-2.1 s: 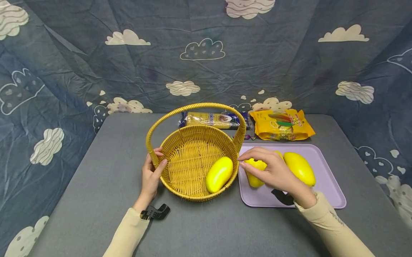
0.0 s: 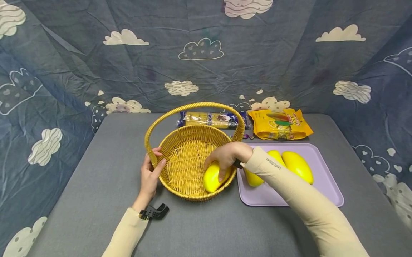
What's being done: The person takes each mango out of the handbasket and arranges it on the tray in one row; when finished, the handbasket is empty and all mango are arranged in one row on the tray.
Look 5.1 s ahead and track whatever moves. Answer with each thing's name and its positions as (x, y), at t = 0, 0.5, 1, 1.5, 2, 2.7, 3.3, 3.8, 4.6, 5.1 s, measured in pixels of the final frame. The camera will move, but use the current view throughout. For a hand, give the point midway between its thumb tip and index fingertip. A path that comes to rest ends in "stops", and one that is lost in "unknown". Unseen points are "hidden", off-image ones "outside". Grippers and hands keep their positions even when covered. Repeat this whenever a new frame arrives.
yellow mango: (216, 176) (213, 174) (205, 168) (199, 156) (205, 151) (236, 151) (278, 147) (310, 147) (325, 155) (324, 160)
right hand: (218, 176) (214, 174) (205, 166) (201, 154) (208, 148) (241, 148) (286, 143) (317, 142) (333, 149) (331, 153)

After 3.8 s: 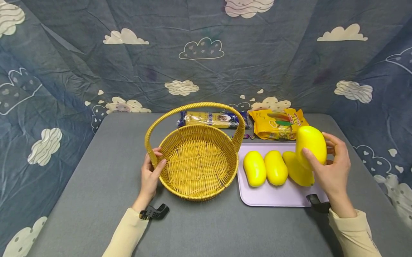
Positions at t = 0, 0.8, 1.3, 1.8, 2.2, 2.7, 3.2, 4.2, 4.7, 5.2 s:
yellow mango: (311, 148) (326, 155) (325, 161) (324, 165) (323, 166) (321, 167) (321, 168) stops
right hand: (318, 143) (334, 149) (332, 153) (330, 157) (329, 158) (330, 159) (329, 161) (331, 161) (334, 163) (339, 163)

